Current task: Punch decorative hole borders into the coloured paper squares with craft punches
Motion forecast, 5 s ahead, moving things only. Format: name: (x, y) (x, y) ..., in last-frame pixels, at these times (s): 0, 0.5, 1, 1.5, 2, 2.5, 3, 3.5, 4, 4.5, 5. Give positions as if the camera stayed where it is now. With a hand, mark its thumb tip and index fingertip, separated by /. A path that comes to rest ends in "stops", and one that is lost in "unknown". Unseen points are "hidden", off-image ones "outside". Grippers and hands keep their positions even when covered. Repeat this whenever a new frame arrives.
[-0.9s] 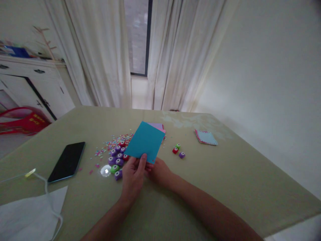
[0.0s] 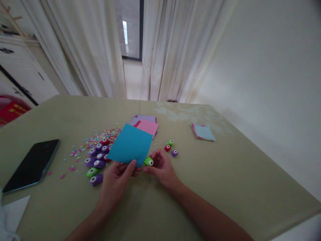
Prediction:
blue paper square: (131, 145) (131, 149) (131, 147) (133, 149) (138, 146) (135, 152) (138, 151) (138, 150) (136, 153) (129, 150) (138, 146)
green craft punch: (149, 161) (148, 163) (148, 163) (148, 164) (148, 165) (148, 166) (147, 167) (148, 167) (147, 166) (159, 157) (163, 154)
left hand: (140, 161)/(134, 163) (141, 161)/(137, 166) (140, 162)/(138, 166) (141, 163)/(138, 166) (142, 165)/(140, 169) (143, 165)/(140, 172) (143, 166)/(139, 175) (143, 166)/(140, 173) (143, 166)/(140, 174) (136, 158)/(133, 167) (139, 163)/(137, 166)
right hand: (143, 171)/(154, 160) (142, 174)/(154, 162) (143, 173)/(153, 161) (141, 177)/(148, 160) (144, 176)/(144, 163) (146, 165)/(144, 168) (145, 166)/(146, 172) (145, 165)/(147, 173) (144, 166)/(147, 173) (149, 159)/(155, 156) (157, 151)/(157, 150)

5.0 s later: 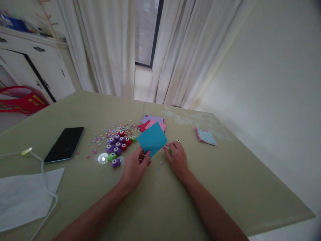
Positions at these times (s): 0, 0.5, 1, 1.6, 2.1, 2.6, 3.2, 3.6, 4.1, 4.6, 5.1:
blue paper square: (152, 139) (147, 140) (145, 136) (142, 145) (147, 140) (147, 139) (147, 141) (151, 143) (152, 144) (151, 147) (143, 139)
green craft punch: (134, 139) (147, 144) (164, 151) (163, 150) (160, 152) (160, 153) (161, 153) (160, 155) (159, 156) (162, 156) (164, 153)
left hand: (153, 153)/(150, 156) (145, 145)/(143, 149) (152, 150)/(145, 149) (150, 155)/(146, 153) (154, 154)/(151, 157) (154, 154)/(151, 158) (155, 157)/(153, 161) (157, 158)/(156, 161) (158, 159)/(156, 165) (157, 160)/(155, 162) (153, 153)/(151, 158)
right hand: (165, 147)/(165, 147) (137, 144)/(134, 146) (160, 150)/(160, 150) (160, 150)/(164, 152) (158, 152)/(157, 152) (159, 153)/(156, 153) (156, 156)/(157, 153) (158, 153)/(162, 161) (158, 154)/(159, 161) (157, 155)/(161, 162) (157, 156)/(162, 152)

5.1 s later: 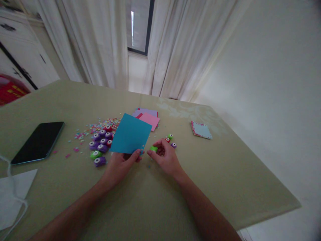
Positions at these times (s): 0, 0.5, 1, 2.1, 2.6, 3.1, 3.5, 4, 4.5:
blue paper square: (131, 135) (150, 150) (130, 138) (134, 144) (138, 146) (137, 146) (143, 147) (137, 134) (141, 137)
red craft punch: (115, 136) (115, 136) hidden (152, 152) (153, 154) (152, 153) (154, 154) (152, 151) (152, 152)
left hand: (142, 150)/(139, 154) (143, 160)/(147, 161) (133, 150)/(134, 167) (142, 154)/(139, 170) (147, 158)/(142, 172) (145, 161)/(143, 163) (146, 164)/(146, 162) (141, 148)/(139, 160) (143, 153)/(141, 160)
right hand: (147, 152)/(152, 148) (149, 146)/(145, 142) (128, 141)/(128, 145) (146, 159)/(156, 151) (151, 153)/(154, 145) (151, 151)/(152, 155) (151, 150)/(156, 158) (151, 152)/(149, 150) (151, 153)/(150, 150)

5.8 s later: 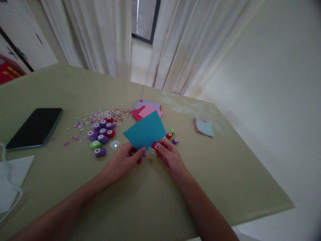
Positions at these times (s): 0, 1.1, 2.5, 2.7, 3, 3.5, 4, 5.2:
blue paper square: (145, 132) (149, 136) (139, 140) (132, 130) (127, 127) (135, 129) (138, 130) (143, 133)
red craft punch: (110, 133) (110, 133) hidden hidden (153, 143) (161, 141) (158, 143) (158, 141)
left hand: (147, 148)/(143, 158) (149, 153)/(143, 162) (136, 155)/(143, 158) (132, 148)/(139, 159) (134, 144)/(139, 158) (139, 146)/(140, 160) (142, 146)/(142, 159) (145, 146)/(143, 159)

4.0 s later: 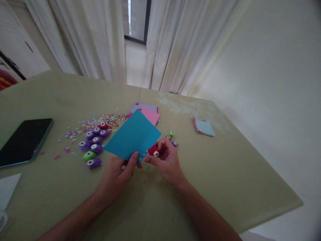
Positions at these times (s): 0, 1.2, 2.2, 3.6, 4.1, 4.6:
blue paper square: (134, 137) (139, 140) (142, 140) (126, 132) (138, 203) (125, 156)
red craft punch: (153, 151) (154, 149) (152, 152) (140, 162) (146, 154) (146, 154)
purple craft punch: (96, 149) (96, 149) (96, 149) (96, 149) (96, 149) (113, 149)
left hand: (138, 154)/(139, 168) (141, 154)/(141, 167) (142, 154)/(138, 169) (133, 150)/(132, 165) (141, 203)/(150, 194) (136, 165)/(139, 181)
right hand: (143, 159)/(160, 152) (149, 151)/(161, 149) (151, 146)/(153, 154) (138, 160)/(139, 158) (111, 157)/(103, 144) (136, 164)/(135, 161)

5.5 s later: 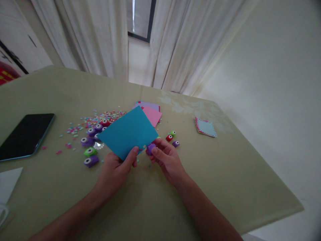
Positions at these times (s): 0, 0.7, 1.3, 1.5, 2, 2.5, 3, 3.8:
blue paper square: (129, 133) (132, 133) (138, 138) (137, 138) (140, 137) (140, 138) (141, 139) (130, 131)
purple craft punch: (151, 149) (152, 150) (151, 148) (152, 148) (153, 150) (153, 150) (153, 151) (164, 143)
left hand: (137, 149)/(132, 167) (137, 149)/(133, 166) (139, 152)/(135, 165) (141, 152)/(137, 164) (142, 152)/(135, 167) (143, 152)/(134, 167) (143, 152)/(136, 167) (137, 145)/(133, 163)
right hand: (151, 148)/(150, 145) (151, 150)/(150, 147) (146, 151)/(149, 150) (149, 149)/(151, 150) (153, 145)/(152, 152) (154, 144)/(154, 151) (154, 144)/(154, 152) (168, 135)/(163, 138)

